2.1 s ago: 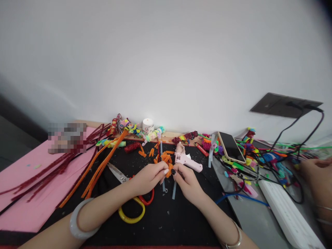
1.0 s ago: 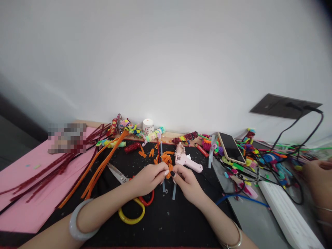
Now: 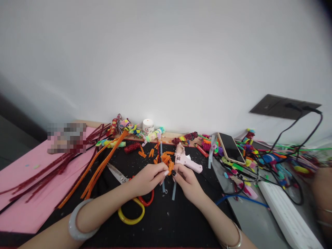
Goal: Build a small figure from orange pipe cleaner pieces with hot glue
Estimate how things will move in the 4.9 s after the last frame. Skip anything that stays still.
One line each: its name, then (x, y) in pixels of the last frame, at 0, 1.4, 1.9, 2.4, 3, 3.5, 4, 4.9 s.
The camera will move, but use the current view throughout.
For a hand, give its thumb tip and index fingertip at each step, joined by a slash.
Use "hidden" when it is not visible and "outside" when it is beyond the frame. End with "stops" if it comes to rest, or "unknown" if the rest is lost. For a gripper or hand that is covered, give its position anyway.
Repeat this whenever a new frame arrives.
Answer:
short orange pipe cleaner piece: (171, 169) (170, 168) (166, 159) (166, 161) hidden hidden hidden hidden
left hand: (167, 172)/(165, 180) (167, 174)/(166, 181) (162, 163)/(162, 168) (161, 163)/(166, 163) (167, 172)/(173, 163) (150, 151)/(153, 147) (154, 157)/(155, 153) (147, 157)/(153, 148)
right hand: (173, 172)/(173, 177) (172, 174)/(174, 180) (179, 166)/(177, 172) (179, 167)/(176, 172) (179, 167)/(176, 172) (184, 162)/(183, 169) stops

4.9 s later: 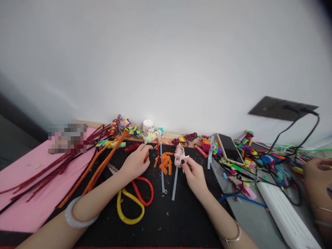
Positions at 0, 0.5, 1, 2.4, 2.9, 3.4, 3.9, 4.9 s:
short orange pipe cleaner piece: (147, 157) (152, 155) (152, 156) (164, 169) (150, 164) (152, 162) (156, 160) (165, 169)
left hand: (147, 157)/(153, 149) (154, 156)/(156, 153) (155, 154)/(156, 151) (162, 169)/(167, 169) (145, 150)/(148, 146) (151, 156)/(149, 154) (156, 163)/(154, 162) (163, 171)/(164, 169)
right hand: (183, 162)/(182, 169) (183, 162)/(182, 169) (182, 163)/(182, 170) (181, 163)/(180, 170) (182, 163)/(182, 170) (184, 161)/(184, 169) (181, 164)/(179, 168) (174, 169)/(170, 169)

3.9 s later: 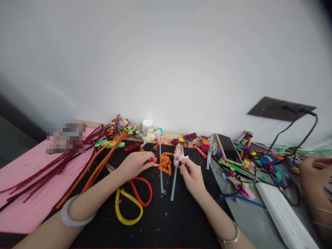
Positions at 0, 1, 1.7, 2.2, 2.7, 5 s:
short orange pipe cleaner piece: (155, 160) (164, 169) (166, 168) (165, 170) (164, 169) hidden
short orange pipe cleaner piece: (144, 153) (144, 153) (144, 153) (147, 155) (146, 155) (165, 163)
left hand: (155, 164)/(153, 162) (162, 172)/(163, 169) (163, 171)/(165, 170) (148, 151)/(151, 150) (149, 156)/(148, 154) (164, 169)/(163, 166)
right hand: (180, 165)/(178, 169) (173, 169)/(169, 170) (173, 169)/(170, 170) (174, 167)/(171, 167) (170, 169)/(166, 171) unknown

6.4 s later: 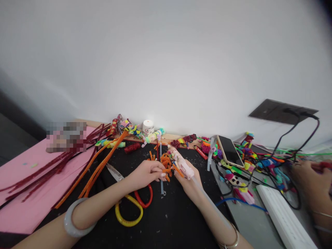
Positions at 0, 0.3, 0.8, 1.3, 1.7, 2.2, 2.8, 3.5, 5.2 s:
pale pink hot glue gun: (182, 164) (182, 164) (184, 162) (183, 162) (185, 161) (198, 156) (185, 162) (181, 164) (184, 162)
short orange pipe cleaner piece: (167, 170) (167, 170) (169, 170) (170, 172) (170, 172) (169, 171) (158, 154) stops
left hand: (167, 173)/(166, 174) (168, 174)/(167, 174) (165, 172)/(164, 176) (166, 172)/(165, 177) (165, 173)/(165, 177) (165, 172)/(164, 177) (154, 155)/(156, 161) (155, 158)/(157, 164) (154, 157)/(157, 163)
right hand: (174, 169)/(175, 167) (174, 169)/(175, 166) (175, 168)/(173, 164) (174, 174)/(172, 169) (176, 172)/(174, 169) (186, 162)/(185, 157) (177, 170)/(180, 181) (174, 173)/(178, 184) (178, 168)/(179, 172)

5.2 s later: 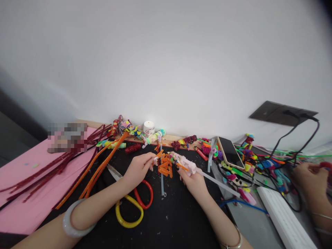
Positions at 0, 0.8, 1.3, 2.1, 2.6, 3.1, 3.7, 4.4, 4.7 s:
pale pink hot glue gun: (185, 163) (185, 159) (184, 159) (180, 160) (181, 158) (195, 152) (185, 162) (187, 162) (187, 162)
short orange pipe cleaner piece: (159, 154) (159, 153) (159, 153) (162, 157) (158, 152) (156, 150) (153, 149) (170, 174) (170, 175)
right hand: (179, 169)/(179, 173) (191, 169)/(191, 159) (183, 169)/(182, 158) (177, 175)/(176, 159) (179, 171)/(179, 156) (191, 163)/(195, 152) (195, 171)/(189, 160) (174, 175)/(167, 169) (175, 174)/(169, 171)

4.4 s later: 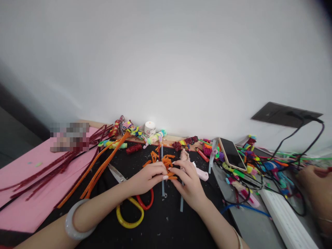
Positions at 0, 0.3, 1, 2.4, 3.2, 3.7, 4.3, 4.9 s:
left hand: (168, 176)/(168, 183) (168, 175)/(168, 182) (166, 179)/(168, 175) (166, 176)/(167, 174) (164, 175)/(166, 175) (166, 174)/(166, 175) (166, 173)/(166, 174) (165, 174)/(164, 176)
right hand: (175, 176)/(168, 170) (175, 175)/(170, 172) (173, 176)/(169, 173) (175, 173)/(171, 172) (173, 174)/(169, 174) (174, 174)/(170, 175) stops

